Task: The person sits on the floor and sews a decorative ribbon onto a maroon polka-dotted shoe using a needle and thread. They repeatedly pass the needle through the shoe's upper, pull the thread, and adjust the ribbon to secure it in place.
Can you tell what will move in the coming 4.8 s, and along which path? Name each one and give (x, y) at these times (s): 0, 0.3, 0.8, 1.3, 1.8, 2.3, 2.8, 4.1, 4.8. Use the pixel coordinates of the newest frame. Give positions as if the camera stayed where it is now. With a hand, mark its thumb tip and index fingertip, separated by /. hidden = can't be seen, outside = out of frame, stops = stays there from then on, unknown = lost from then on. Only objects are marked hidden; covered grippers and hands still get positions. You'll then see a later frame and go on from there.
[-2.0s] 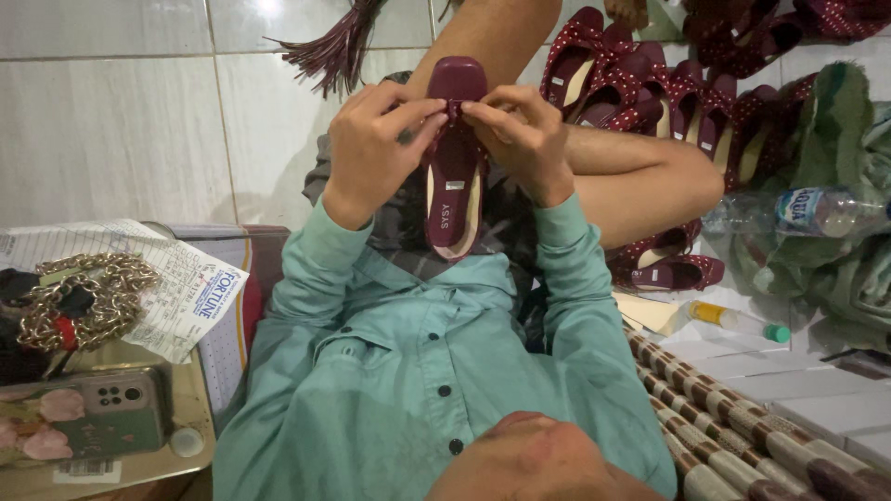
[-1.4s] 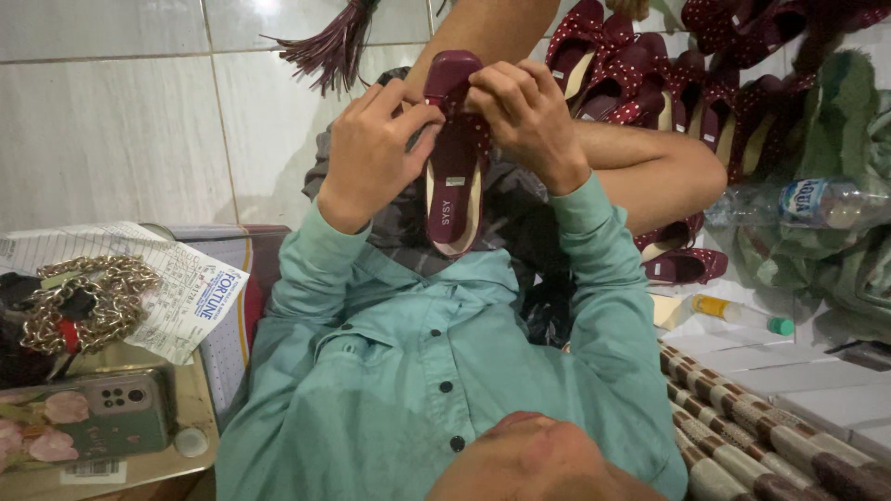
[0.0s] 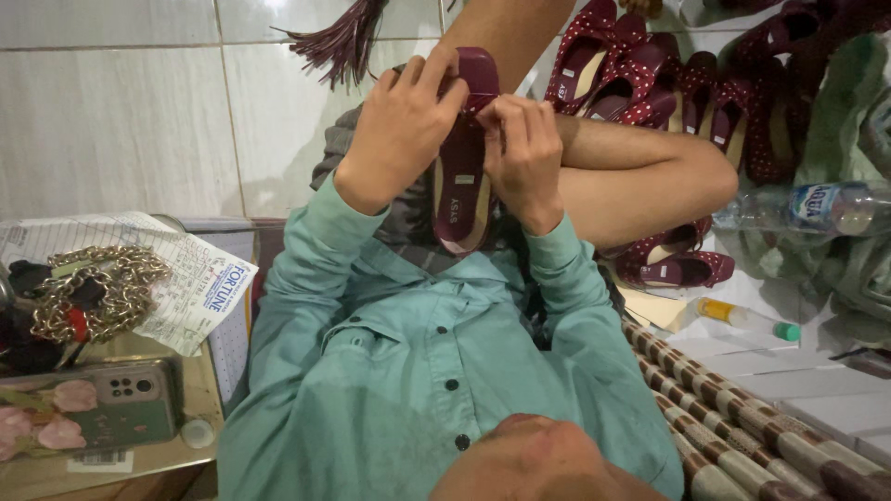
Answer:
left hand: (439, 106)/(449, 91) (449, 112)/(456, 93) (446, 118)/(455, 109) (464, 114)/(463, 101) (466, 101)/(464, 86) (463, 103)/(462, 84) (462, 103)/(462, 90) (450, 128)/(452, 106) (435, 130)/(442, 101)

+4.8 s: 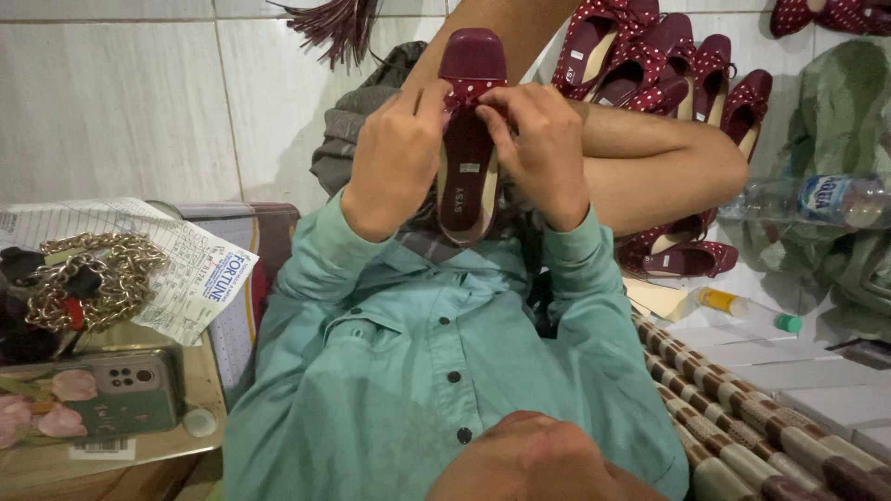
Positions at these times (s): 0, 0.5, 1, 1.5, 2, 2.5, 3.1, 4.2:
left hand: (435, 119)/(442, 89) (442, 107)/(448, 82) (455, 107)/(455, 80) (457, 98)/(451, 79) (454, 82)/(461, 59) (447, 92)/(450, 80) (451, 82)/(449, 64) (458, 82)/(453, 48)
right hand: (483, 112)/(489, 100) (479, 107)/(486, 98) (484, 113)/(491, 98) (494, 106)/(502, 93) (495, 114)/(506, 94) (476, 115)/(485, 104) stops

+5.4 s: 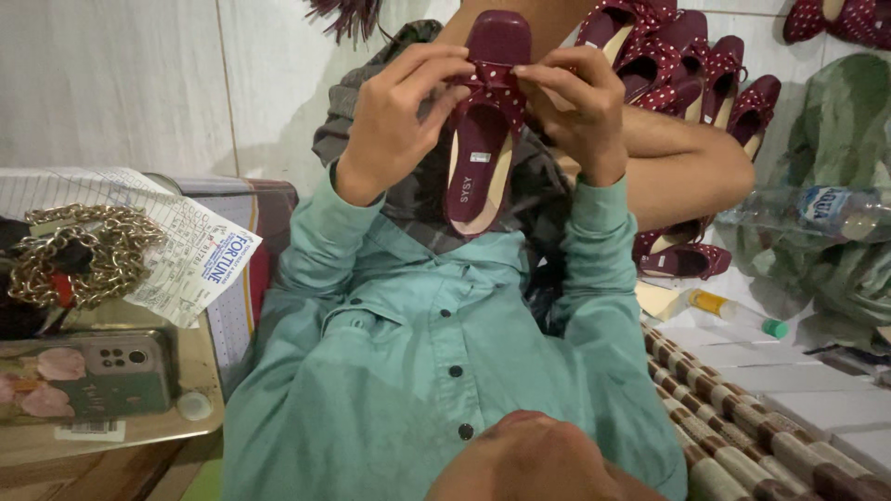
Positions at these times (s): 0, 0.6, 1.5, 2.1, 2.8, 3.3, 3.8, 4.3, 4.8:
left hand: (463, 92)/(463, 66) (471, 102)/(477, 32) (461, 115)/(473, 47) (480, 124)/(467, 40) (481, 120)/(480, 42) (463, 70)/(489, 51) (466, 86)/(458, 78) (465, 86)/(456, 79) (466, 107)/(470, 66)
right hand: (523, 81)/(526, 64) (517, 76)/(512, 68) (523, 59)/(530, 59) (541, 76)/(559, 48) (508, 124)/(539, 78) (518, 101)/(531, 80) (523, 96)/(528, 83) (535, 92)/(534, 76) (526, 92)/(526, 91)

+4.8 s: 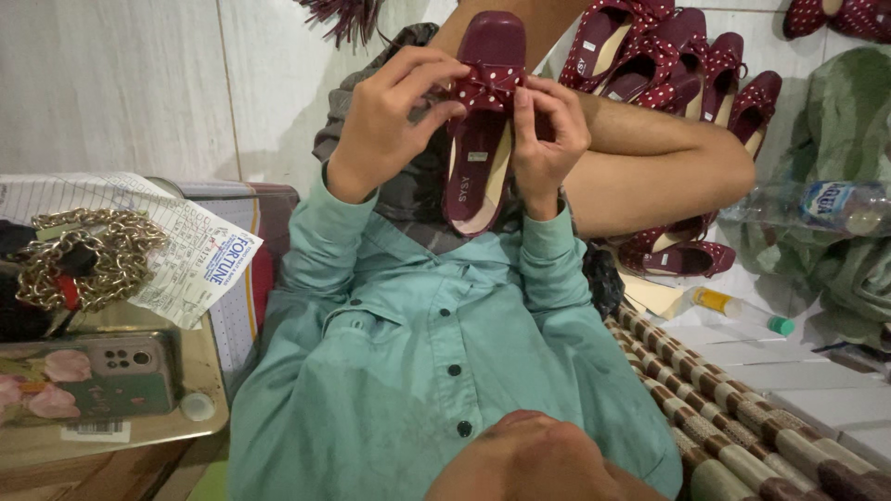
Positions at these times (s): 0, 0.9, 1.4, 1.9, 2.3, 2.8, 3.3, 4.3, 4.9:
left hand: (461, 107)/(464, 66) (455, 106)/(456, 66) (456, 90)/(455, 63) (461, 101)/(455, 93) (455, 101)/(449, 93) (457, 99)/(450, 90) (461, 73)/(473, 55) (463, 90)/(470, 72) (486, 109)/(498, 41)
right hand: (521, 92)/(522, 90) (537, 94)/(530, 79) (516, 100)/(526, 80) (497, 100)/(513, 79) (499, 99)/(511, 79) (505, 98)/(514, 74) (510, 89)/(516, 82) (524, 98)/(530, 88) (507, 126)/(534, 76)

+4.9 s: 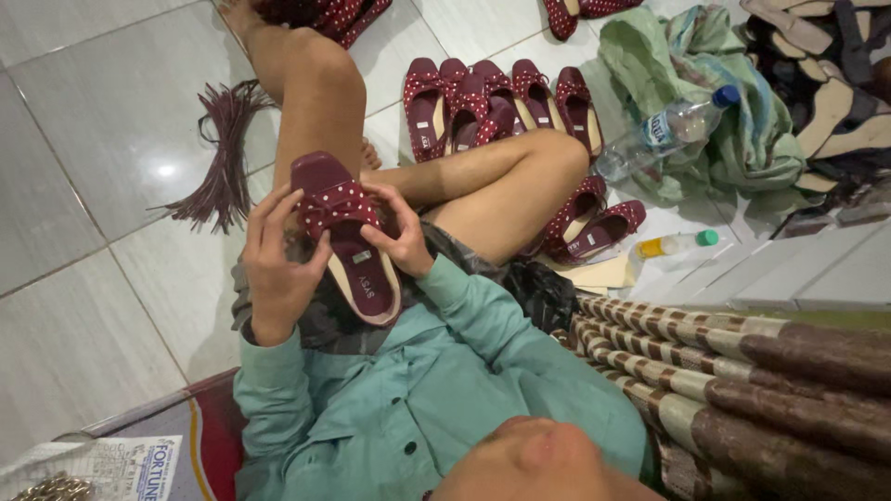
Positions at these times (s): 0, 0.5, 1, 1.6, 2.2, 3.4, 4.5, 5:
maroon polka-dot shoe: (345, 237) (345, 239) (343, 240) (344, 240) (370, 223) (433, 120) (505, 97) (496, 109)
bundle of maroon cords: (226, 164) (226, 164) (226, 164) (226, 164) (226, 164) (226, 164) (226, 164) (254, 147)
left hand: (325, 233)/(297, 191) (321, 234)/(288, 186) (325, 230)/(283, 185) (330, 224)/(285, 184) (373, 238)/(334, 186) (442, 172)/(429, 145) (414, 129)/(399, 112) (288, 160)/(248, 155)
right hand: (362, 231)/(363, 186) (368, 244)/(359, 204) (361, 263)/(356, 205) (363, 260)/(358, 206) (393, 225)/(386, 198) (448, 112)/(462, 79) (512, 69)/(515, 62) (501, 63)/(515, 67)

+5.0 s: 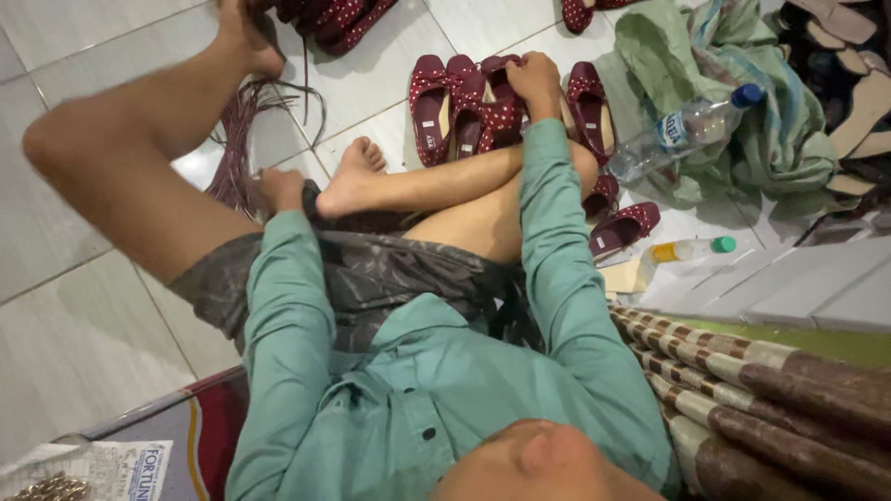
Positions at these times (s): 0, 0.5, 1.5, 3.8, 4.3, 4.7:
bundle of maroon cords: (237, 156) (236, 145) (335, 139) (268, 92) stops
maroon polka-dot shoe: hidden hidden hidden outside outside (364, 229)
left hand: (282, 162)/(243, 158) (270, 161)/(250, 167) (342, 123)/(340, 121) outside outside (305, 153)/(303, 137)
right hand: (498, 46)/(516, 48) (489, 28)/(496, 21) (359, 135)/(344, 106) (397, 69)/(406, 44) (404, 78)/(396, 76) (387, 110)/(365, 109)

